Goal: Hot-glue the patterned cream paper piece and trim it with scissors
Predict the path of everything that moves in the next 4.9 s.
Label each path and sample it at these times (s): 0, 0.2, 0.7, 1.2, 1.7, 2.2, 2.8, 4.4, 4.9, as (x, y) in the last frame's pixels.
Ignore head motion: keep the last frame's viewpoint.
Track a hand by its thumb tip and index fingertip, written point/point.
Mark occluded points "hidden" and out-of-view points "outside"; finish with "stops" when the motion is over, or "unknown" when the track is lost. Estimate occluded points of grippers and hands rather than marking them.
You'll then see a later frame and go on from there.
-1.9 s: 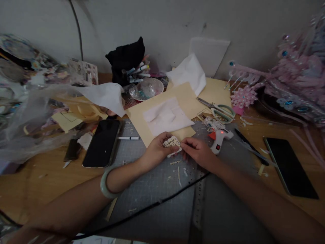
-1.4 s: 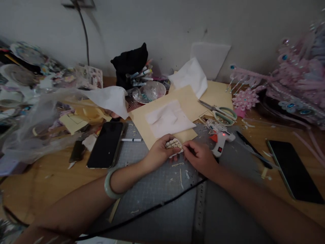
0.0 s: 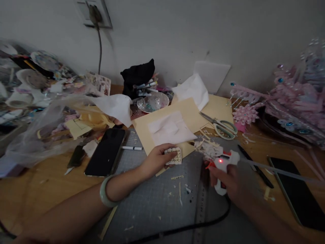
patterned cream paper piece: (175, 156) (174, 155) (174, 157) (174, 156) (174, 156) (173, 156) (172, 154) (172, 153) (171, 151)
white and orange hot glue gun: (219, 161) (217, 161) (212, 165) stops
left hand: (179, 152)/(178, 149) (177, 150)/(178, 150) (178, 151)/(178, 151) (178, 151)/(178, 151) (177, 151)/(178, 151) (177, 150)/(177, 150) (176, 149)/(176, 149) (174, 147)/(173, 147) (173, 145)/(172, 145)
right hand: (209, 166)/(217, 183) (207, 168)/(210, 178) (202, 174)/(210, 183) (202, 174)/(209, 183) (202, 174)/(209, 184) (202, 174)/(206, 182) stops

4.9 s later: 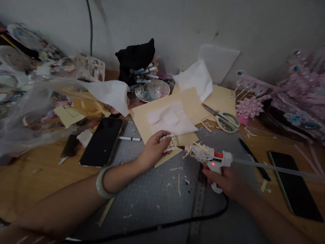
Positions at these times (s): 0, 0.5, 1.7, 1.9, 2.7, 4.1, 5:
patterned cream paper piece: (171, 142) (170, 141) (180, 153) (181, 156) stops
white and orange hot glue gun: (213, 159) (213, 158) (219, 145) stops
left hand: (173, 137)/(172, 137) (172, 136)/(171, 136) (185, 159)/(183, 149) (186, 162)/(183, 153) (186, 161)/(183, 147) (189, 165)/(184, 156) (188, 165)/(184, 161)
right hand: (203, 169)/(205, 175) (204, 169)/(207, 175) (201, 160)/(197, 158) (191, 166)/(187, 166) (190, 165)/(188, 167) (190, 167)/(192, 168) (189, 168)/(190, 170)

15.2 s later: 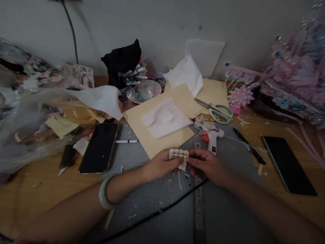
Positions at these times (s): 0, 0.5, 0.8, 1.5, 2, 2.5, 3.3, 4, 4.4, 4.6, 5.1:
right hand: (186, 159)/(183, 159) (186, 160)/(183, 159) (186, 159)/(182, 159) (187, 157)/(184, 157) (187, 158)/(186, 159) (189, 160)/(192, 161) (190, 161)/(188, 160) (188, 160)/(186, 160) (186, 160)/(185, 160) (185, 161)/(186, 161) (187, 156)/(184, 157)

